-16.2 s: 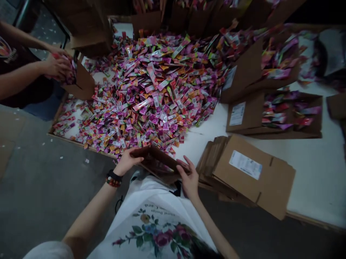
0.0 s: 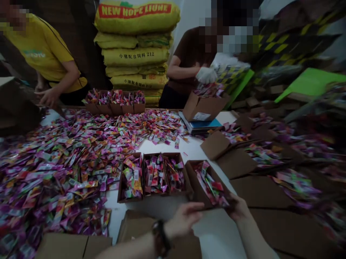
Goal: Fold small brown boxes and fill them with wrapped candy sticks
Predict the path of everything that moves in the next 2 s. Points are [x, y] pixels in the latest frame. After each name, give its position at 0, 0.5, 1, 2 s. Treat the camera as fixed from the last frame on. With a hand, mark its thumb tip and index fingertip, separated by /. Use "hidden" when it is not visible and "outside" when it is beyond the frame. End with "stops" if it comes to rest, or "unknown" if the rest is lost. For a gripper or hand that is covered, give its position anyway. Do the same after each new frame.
small brown cardboard box: [208, 186] [193, 161] [186, 147] [186, 147]
brown box filled with candy: [131, 179] [137, 170] [135, 147] [135, 147]
brown box filled with candy: [155, 176] [156, 166] [153, 147] [153, 147]
brown box filled with candy: [176, 175] [174, 163] [169, 147] [169, 147]
flat brown box with label: [154, 234] [154, 234] [154, 234] outside
left hand: [195, 208]/[196, 202] [129, 179]/[126, 166] [122, 164]/[120, 161] outside
right hand: [226, 194]/[224, 193] [202, 162]/[202, 163] unknown

